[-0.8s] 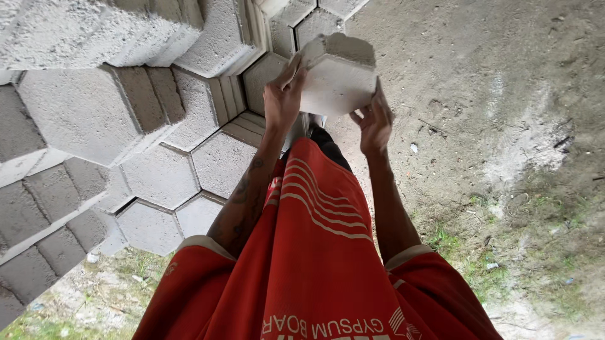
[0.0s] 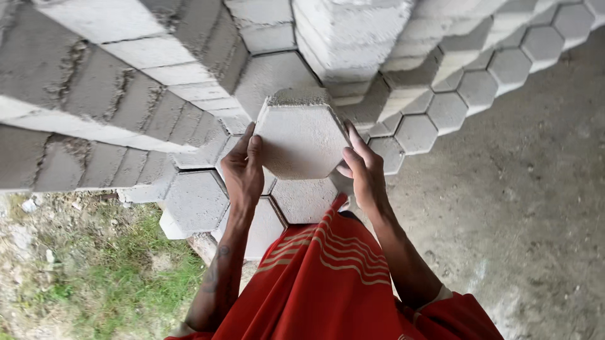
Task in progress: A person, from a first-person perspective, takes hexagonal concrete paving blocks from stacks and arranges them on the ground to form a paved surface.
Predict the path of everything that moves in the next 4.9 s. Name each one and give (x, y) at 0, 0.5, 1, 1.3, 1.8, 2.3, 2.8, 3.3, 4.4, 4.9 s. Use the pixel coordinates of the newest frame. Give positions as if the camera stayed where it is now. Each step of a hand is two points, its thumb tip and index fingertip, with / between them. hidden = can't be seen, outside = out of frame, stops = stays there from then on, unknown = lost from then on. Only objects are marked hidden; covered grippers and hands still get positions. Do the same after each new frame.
hexagonal concrete paving block: (299, 140) (273, 105) (272, 85) (269, 75) (269, 82) (269, 84) (268, 79) (266, 104) (264, 74) (268, 85)
left hand: (255, 136)/(253, 124) (240, 117)/(227, 107) (273, 132)/(224, 99) (269, 121)/(220, 86) (273, 130)/(227, 103) (241, 114)/(219, 104) (237, 95)/(202, 92) (220, 138)/(205, 122) (261, 121)/(216, 89) (268, 133)/(222, 105)
right hand: (343, 148)/(348, 120) (301, 113)/(329, 86) (290, 131)/(320, 93) (289, 123)/(313, 85) (295, 127)/(317, 92) (306, 134)/(320, 104) (284, 119)/(311, 90) (299, 129)/(323, 106) (279, 123)/(307, 87) (287, 130)/(313, 95)

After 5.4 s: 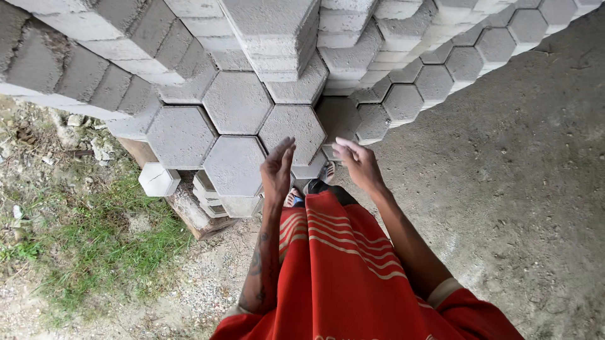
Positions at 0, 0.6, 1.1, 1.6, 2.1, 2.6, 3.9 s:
hexagonal concrete paving block: (337, 117) (337, 117) (337, 117) (338, 117) (345, 121) (348, 123) (277, 10)
left hand: (293, 150)/(292, 137) (330, 174)/(326, 171) (349, 153)/(349, 152) (338, 147)/(330, 147) (337, 147)/(326, 148) (339, 146)/(328, 146) (235, 21)/(214, 15)
right hand: (339, 147)/(335, 138) (367, 139)/(365, 134) (353, 99)/(355, 95) (357, 123)/(361, 117) (360, 118)/(361, 117) (357, 112)/(360, 112) (316, 6)/outside

